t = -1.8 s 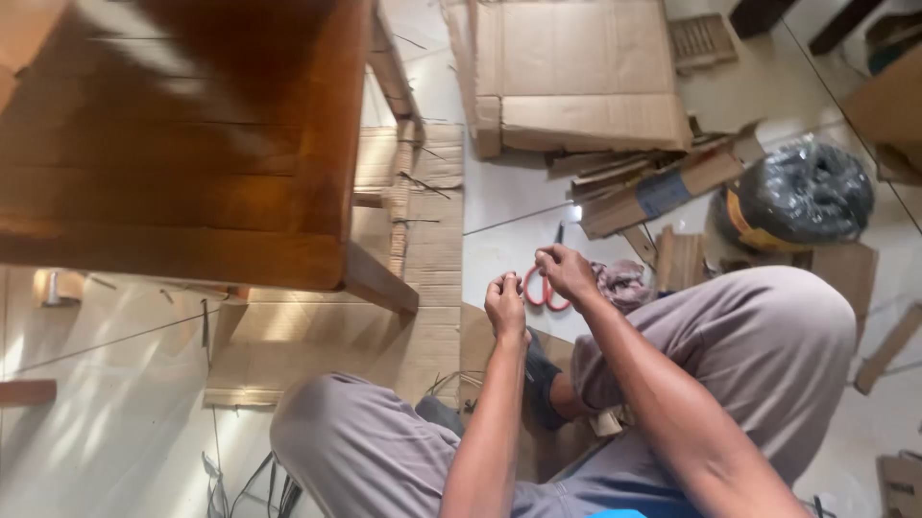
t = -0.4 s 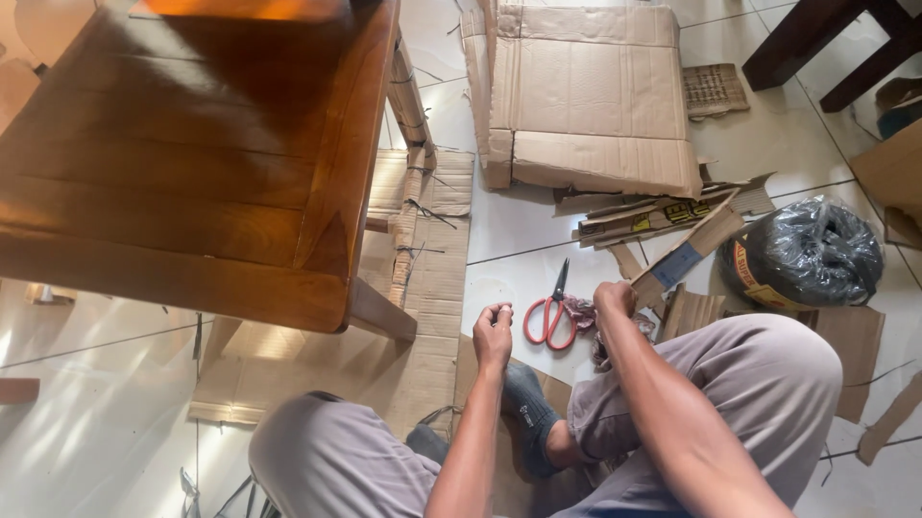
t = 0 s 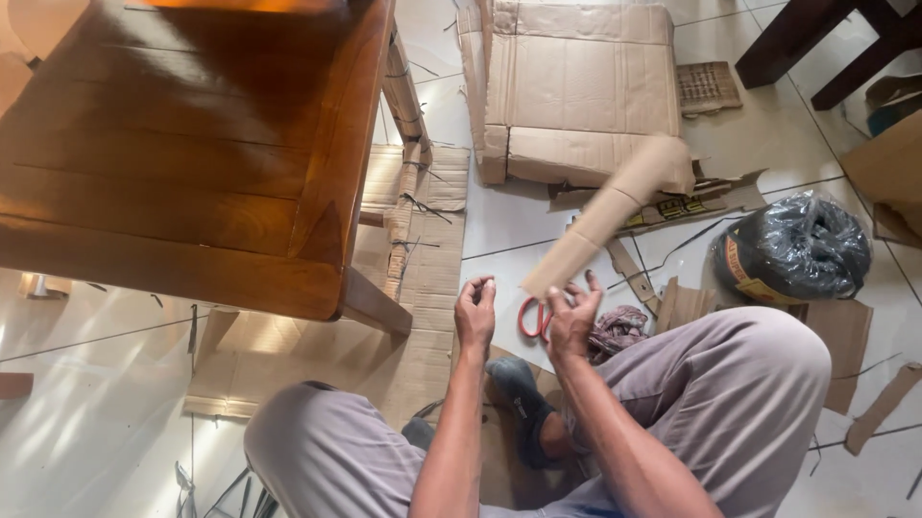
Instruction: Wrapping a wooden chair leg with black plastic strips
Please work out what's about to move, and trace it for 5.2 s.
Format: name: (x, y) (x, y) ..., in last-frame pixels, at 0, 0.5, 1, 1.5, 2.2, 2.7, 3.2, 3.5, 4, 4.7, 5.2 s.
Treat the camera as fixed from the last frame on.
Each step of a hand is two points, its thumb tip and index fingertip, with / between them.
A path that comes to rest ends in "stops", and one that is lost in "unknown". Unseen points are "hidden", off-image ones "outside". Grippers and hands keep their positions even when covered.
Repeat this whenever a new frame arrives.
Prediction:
folded cardboard strip: (605, 216) (465, 261) (372, 331) (348, 305) (348, 302) (344, 300) (354, 291) (363, 294) (380, 297) (392, 307) (393, 310)
left hand: (491, 286)/(493, 278) (503, 282)/(425, 242) (403, 297)/(336, 312) (392, 284)/(337, 277) (370, 280)/(345, 272) (382, 286)/(341, 275) (389, 293)/(335, 275) (385, 295)/(342, 276) (394, 323)/(342, 304) (434, 341)/(370, 338) (386, 404)/(352, 390)
right hand: (551, 288)/(594, 271) (488, 332)/(478, 324) (410, 327)/(411, 292) (398, 294)/(391, 263) (322, 302)/(344, 267) (312, 304)/(340, 257) (321, 313)/(360, 263) (339, 320)/(367, 269) (367, 331)/(406, 258) (423, 343)/(445, 320) (436, 412)/(451, 413)

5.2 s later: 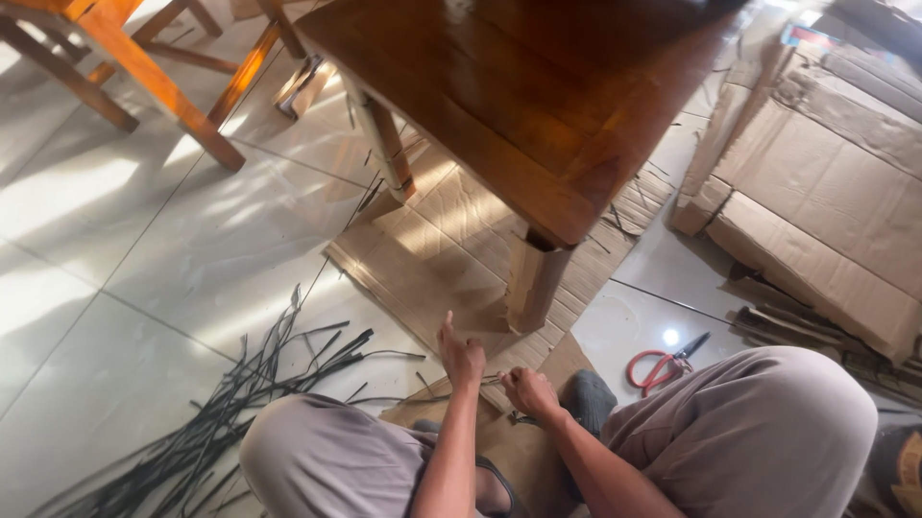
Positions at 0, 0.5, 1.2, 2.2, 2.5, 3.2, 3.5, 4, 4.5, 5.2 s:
folded cardboard strip: (534, 283) (534, 283) (534, 283) (534, 283) (534, 283) (534, 283) (534, 283) (534, 283) (523, 270) (528, 254)
black plastic strip: hidden hidden hidden hidden hidden (292, 402) (318, 380) (413, 319) (592, 292) (618, 249)
left hand: (470, 340)/(450, 311) (420, 363)/(410, 347) (366, 399)/(357, 389) (302, 449)/(279, 445) (310, 440)/(284, 448) (283, 401)/(269, 401) (313, 374)/(304, 376) (399, 310)/(400, 312) (552, 286)/(491, 248) (573, 242)/(535, 228)
right hand: (501, 376)/(508, 387) (445, 403)/(454, 404) (394, 425)/(399, 414) (350, 471)/(340, 448) (355, 455)/(348, 432) (311, 394)/(302, 390) (324, 379)/(326, 370) (430, 314)/(435, 325) (614, 286)/(612, 295) (636, 256)/(636, 251)

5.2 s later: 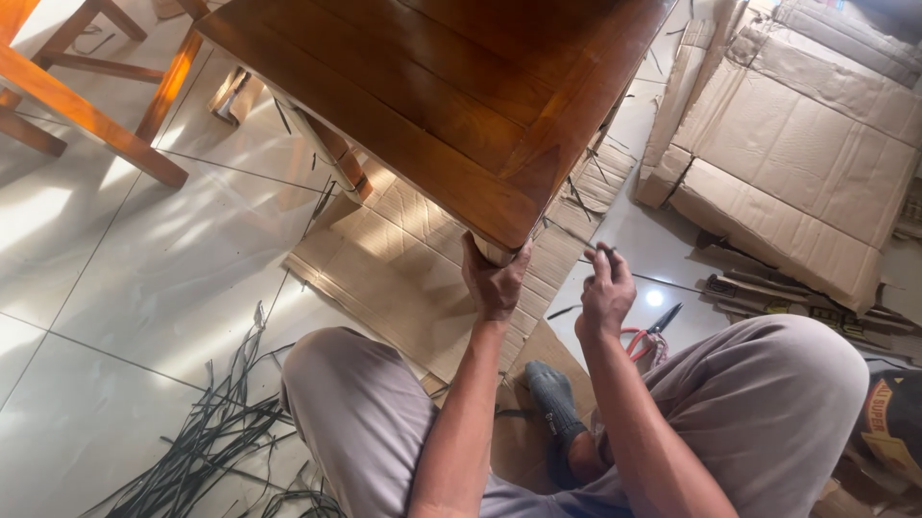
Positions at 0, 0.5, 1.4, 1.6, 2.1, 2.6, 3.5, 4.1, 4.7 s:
black plastic strip: (585, 245) (543, 236) (463, 239) (462, 242) (471, 254) (486, 255) (499, 262) (497, 267) (504, 274)
left hand: (538, 243)/(496, 233) (538, 243)/(496, 227) (533, 248)/(487, 214) (534, 255)/(488, 210) (468, 256)/(467, 250) (486, 261)/(484, 259) (504, 263)/(498, 266) (511, 265)/(506, 262) (514, 271)/(506, 266)
right hand: (604, 250)/(604, 245) (533, 189)/(536, 181) (506, 266)/(499, 222) (499, 269)/(498, 228) (493, 267)/(493, 231) (496, 258)/(533, 228) (518, 261)/(517, 248) (514, 281)/(513, 273) (521, 275)/(520, 268)

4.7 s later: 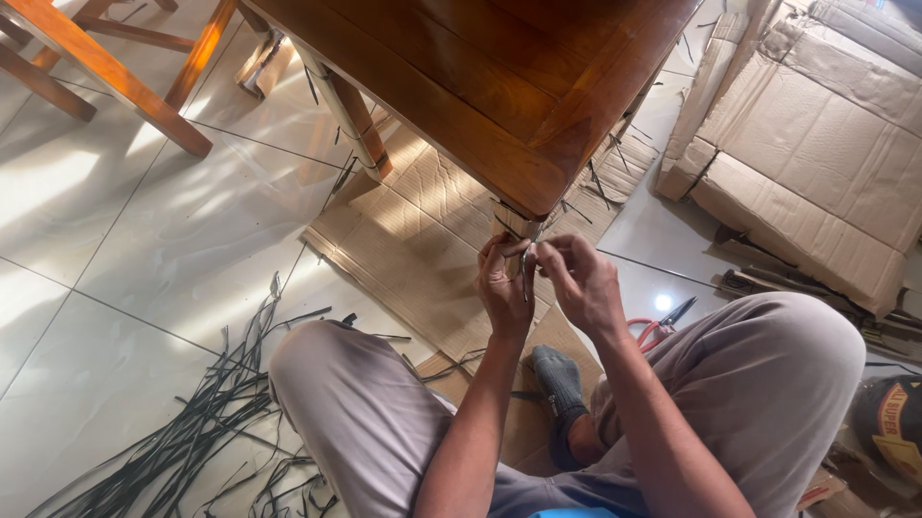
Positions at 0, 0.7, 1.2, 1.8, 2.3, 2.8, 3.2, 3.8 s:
black plastic strip: (526, 250) (524, 242) (521, 235) (512, 235) (516, 242) stops
left hand: (535, 248)/(528, 244) (524, 245)/(516, 245) (507, 255)/(508, 259) (500, 245)/(496, 241) (513, 230)/(518, 243) (507, 234)/(513, 239) (520, 254)/(516, 238) (511, 241)/(513, 244)
right hand: (542, 251)/(541, 246) (545, 264)/(538, 248) (532, 244)/(532, 235) (527, 248)/(524, 244) (527, 249)/(523, 247) (532, 244)/(524, 241) (520, 244)/(524, 241) (530, 247)/(532, 243)

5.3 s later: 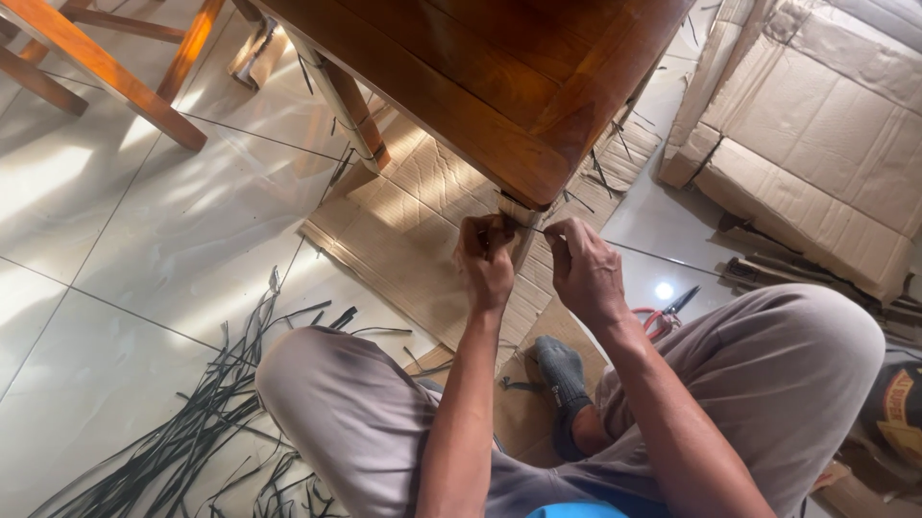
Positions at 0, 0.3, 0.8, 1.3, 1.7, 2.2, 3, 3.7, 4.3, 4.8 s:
black plastic strip: (527, 227) (529, 230) (523, 229) (519, 236) (515, 239) (509, 238) (514, 241) (511, 238) (524, 227) (517, 225)
left hand: (499, 225)/(502, 231) (504, 234)/(510, 238) (508, 235)/(506, 233) (515, 247)/(507, 235) (504, 248)/(500, 234) (504, 255)/(478, 221) (517, 251)/(519, 241) (485, 234)/(510, 238) (525, 232)/(524, 240) (524, 230)/(526, 239)
right hand: (553, 237)/(548, 233) (547, 244)/(545, 237) (537, 245)/(537, 237) (534, 243)/(525, 245) (520, 246)/(520, 243) (502, 249)/(515, 234) (522, 251)/(521, 241) (524, 240)/(521, 237) (531, 237)/(538, 233) (534, 240)/(526, 236)

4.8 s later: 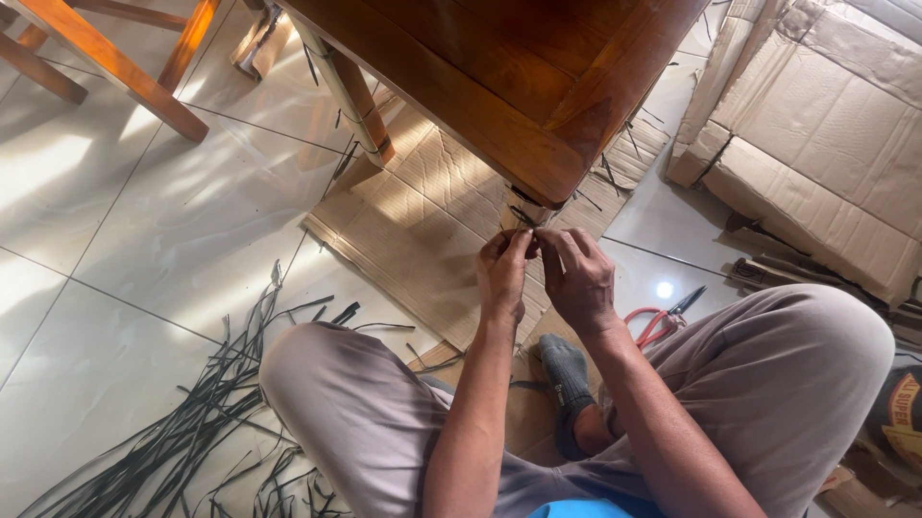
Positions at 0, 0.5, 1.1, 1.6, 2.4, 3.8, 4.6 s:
folded cardboard strip: (524, 222) (524, 222) (524, 222) (524, 222) (524, 222) (523, 234) (522, 243)
left hand: (534, 228)/(536, 237) (528, 234)/(530, 244) (528, 240)/(529, 232) (526, 232)/(528, 231) (531, 227)/(527, 228) (523, 252)/(506, 213) (451, 299)/(447, 285)
right hand: (545, 238)/(537, 234) (540, 241)/(535, 238) (536, 238)/(534, 232) (537, 235)/(537, 232) (548, 247)/(555, 253) (535, 264)/(547, 224) (471, 333)/(473, 326)

